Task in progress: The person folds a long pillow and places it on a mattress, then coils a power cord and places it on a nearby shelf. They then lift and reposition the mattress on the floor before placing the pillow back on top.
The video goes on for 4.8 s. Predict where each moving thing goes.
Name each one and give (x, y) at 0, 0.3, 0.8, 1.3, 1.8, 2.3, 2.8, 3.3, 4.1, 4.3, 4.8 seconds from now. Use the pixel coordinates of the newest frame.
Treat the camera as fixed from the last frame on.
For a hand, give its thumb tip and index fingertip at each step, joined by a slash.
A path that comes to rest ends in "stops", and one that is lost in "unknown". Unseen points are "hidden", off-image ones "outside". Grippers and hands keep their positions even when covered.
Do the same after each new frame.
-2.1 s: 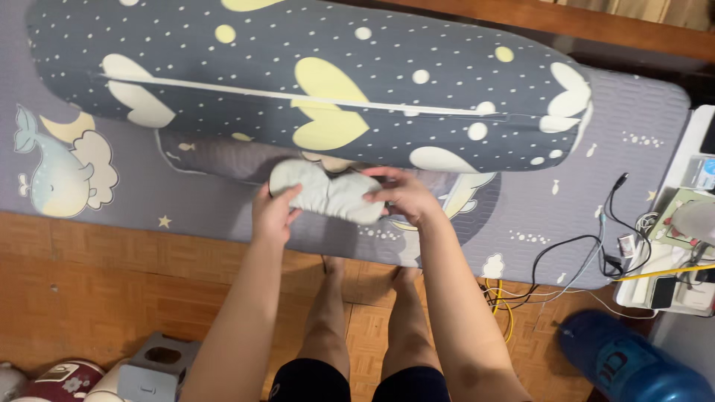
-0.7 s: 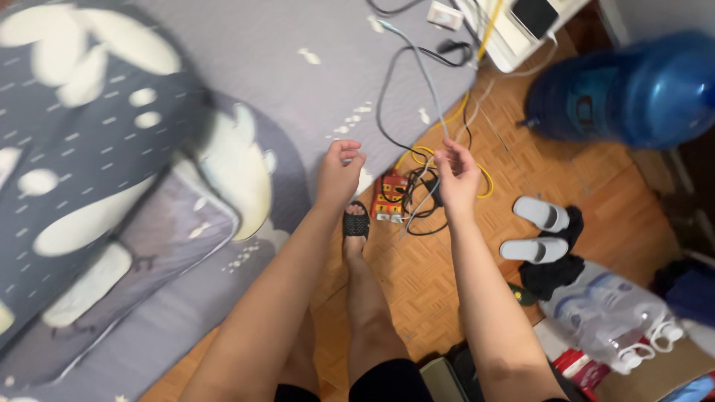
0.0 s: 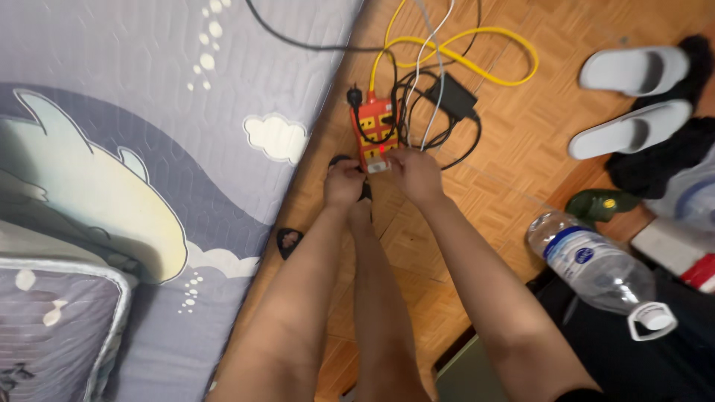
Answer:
black power adapter with cord: (450, 98) (450, 98) (450, 106) (460, 113) outside hidden hidden hidden hidden hidden hidden
left hand: (360, 175)/(355, 165) (367, 160)/(366, 151) (389, 137)/(382, 127) (392, 148)/(388, 133) (364, 289)/(367, 258) unknown
right hand: (395, 164)/(388, 156) (377, 142)/(384, 127) (455, 128)/(472, 102) (454, 129)/(475, 118) outside unknown

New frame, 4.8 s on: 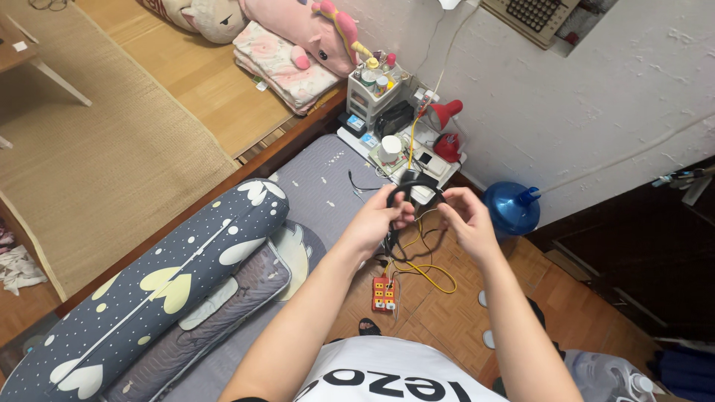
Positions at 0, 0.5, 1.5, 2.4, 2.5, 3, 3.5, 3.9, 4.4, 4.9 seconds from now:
black power adapter with cord: (409, 203) (399, 200) (403, 175) (406, 204) (395, 203) (390, 199) (394, 205) (396, 223) (381, 185) (351, 164)
left hand: (400, 210)/(404, 201) (386, 161)/(400, 176) (437, 177)/(411, 156) (420, 169)/(427, 176) (407, 157)/(411, 168) (382, 156)/(386, 174) (430, 195)/(410, 192) (422, 214)/(423, 215) (423, 173)/(393, 166) (346, 120)/(347, 144)
right hand: (440, 207)/(442, 199) (416, 222)/(417, 192) (472, 137)/(460, 108) (446, 191)/(440, 183) (438, 203)/(431, 201) (402, 229)/(397, 202) (451, 215)/(461, 200) (448, 223)/(454, 219) (410, 208)/(406, 197) (434, 243)/(440, 239)

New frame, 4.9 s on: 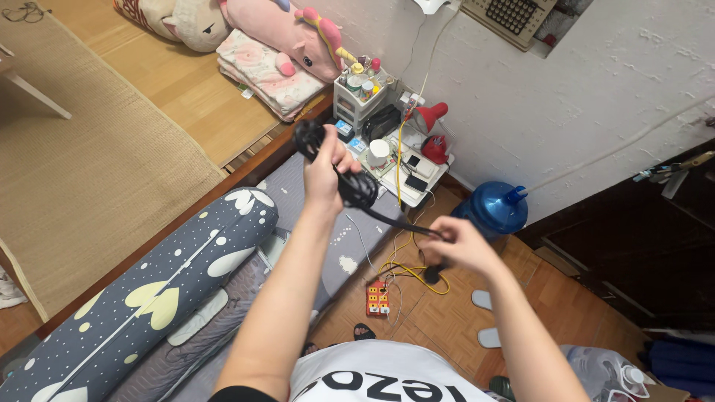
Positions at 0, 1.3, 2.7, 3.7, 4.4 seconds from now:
black power adapter with cord: (337, 170) (377, 198) (365, 196) (383, 211) (380, 214)
left hand: (330, 127)/(333, 150) (401, 188)/(397, 185) (387, 182)/(379, 179) (408, 233)/(402, 198) (391, 229)/(400, 194)
right hand: (423, 245)/(429, 241) (437, 186)/(425, 182) (442, 205)/(424, 199) (406, 191)/(400, 191) (434, 183)/(422, 171)

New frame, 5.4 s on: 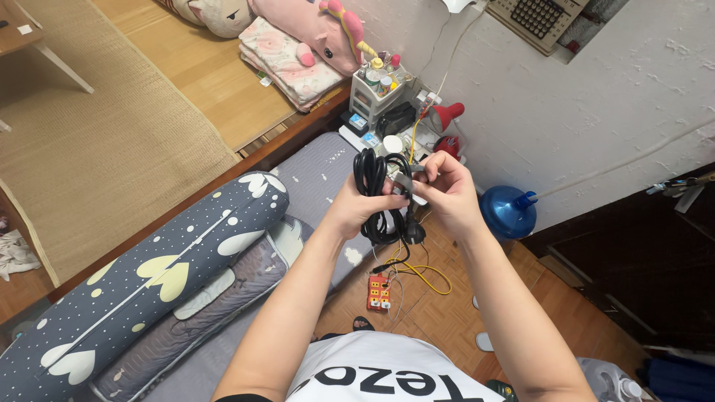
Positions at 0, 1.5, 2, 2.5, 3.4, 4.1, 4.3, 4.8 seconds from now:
black power adapter with cord: (382, 195) (359, 190) (371, 199) (367, 201) (374, 211) (368, 210) (371, 212) (361, 207)
left hand: (406, 202)/(388, 187) (361, 167)/(355, 161) (395, 202)/(379, 175) (378, 198)/(381, 184) (379, 194)/(388, 194) (374, 191)/(381, 183) (380, 196)/(379, 183) (368, 187)/(373, 178)
right hand: (414, 185)/(433, 178) (412, 209)/(390, 210) (413, 198)/(398, 197) (393, 180)/(392, 161) (384, 188)/(391, 167) (393, 197)/(393, 188) (394, 200)/(393, 190) (399, 204)/(391, 193)

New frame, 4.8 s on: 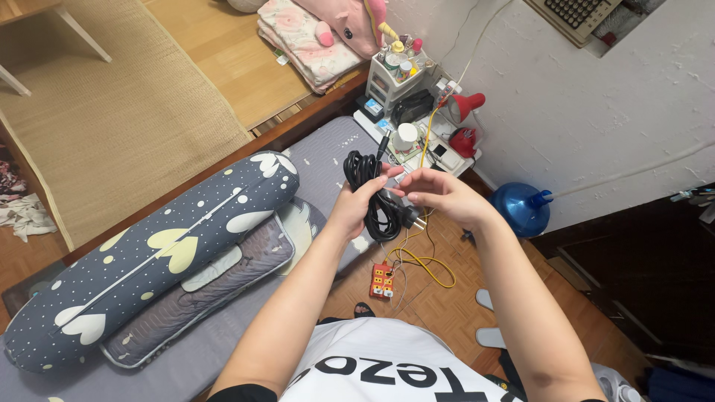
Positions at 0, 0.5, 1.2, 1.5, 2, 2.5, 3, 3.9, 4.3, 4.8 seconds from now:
black power adapter with cord: (373, 198) (374, 196) (387, 202) (386, 199) (388, 205) (363, 191) (365, 196) (415, 221) (422, 212) (411, 192)
left hand: (382, 178)/(388, 168) (382, 176)/(389, 169) (396, 184)/(399, 180) (395, 184)/(400, 180) (400, 198)/(392, 197) (364, 175)/(365, 186) (381, 188)/(379, 182) (420, 211)/(422, 206) (431, 208)/(427, 204) (415, 185)/(407, 184)
right hand: (413, 197)/(406, 186) (418, 195)/(410, 186) (402, 191)/(400, 183) (399, 202)/(386, 195) (381, 226)/(379, 213) (380, 222)/(363, 214) (379, 210)/(385, 207) (415, 211)/(417, 198) (426, 208)/(419, 202) (421, 188)/(414, 182)

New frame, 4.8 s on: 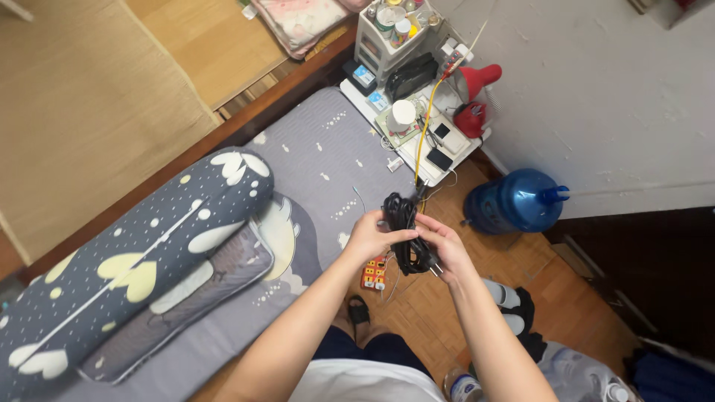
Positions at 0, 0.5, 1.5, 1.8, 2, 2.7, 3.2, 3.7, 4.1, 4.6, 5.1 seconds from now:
black power adapter with cord: (407, 232) (420, 188) (471, 120) (463, 110) (462, 110) (445, 92) stops
small white packet: (394, 164) (394, 164) (394, 164) (394, 164) (394, 164) (404, 145) (411, 126) (418, 105) (418, 105) (418, 105) hidden
light blue charging cable: (362, 202) (362, 202) (362, 202) (362, 202) (362, 202) (367, 193) (383, 179) (409, 172) (390, 192) (390, 192) hidden
black power bank: (439, 159) (439, 159) (439, 159) (446, 148) (451, 141) (443, 122) stops
left hand: (411, 234)/(401, 224) (406, 183)/(406, 172) (446, 135)/(439, 148) (443, 133)/(439, 144) (443, 130)/(438, 139) (389, 184)/(380, 181) (389, 178)/(387, 172) (410, 175)/(410, 170) (418, 186)/(413, 169) (415, 203)/(413, 193) (274, 196)/(263, 198)
right hand: (419, 227)/(411, 213) (430, 179)/(426, 167) (477, 129)/(478, 120) (471, 115)/(471, 105) (471, 112)/(471, 101) (426, 144)/(417, 138) (415, 133)/(414, 131) (410, 130)/(401, 121) (396, 124)/(384, 112) (403, 135)/(394, 126) (311, 147)/(307, 142)

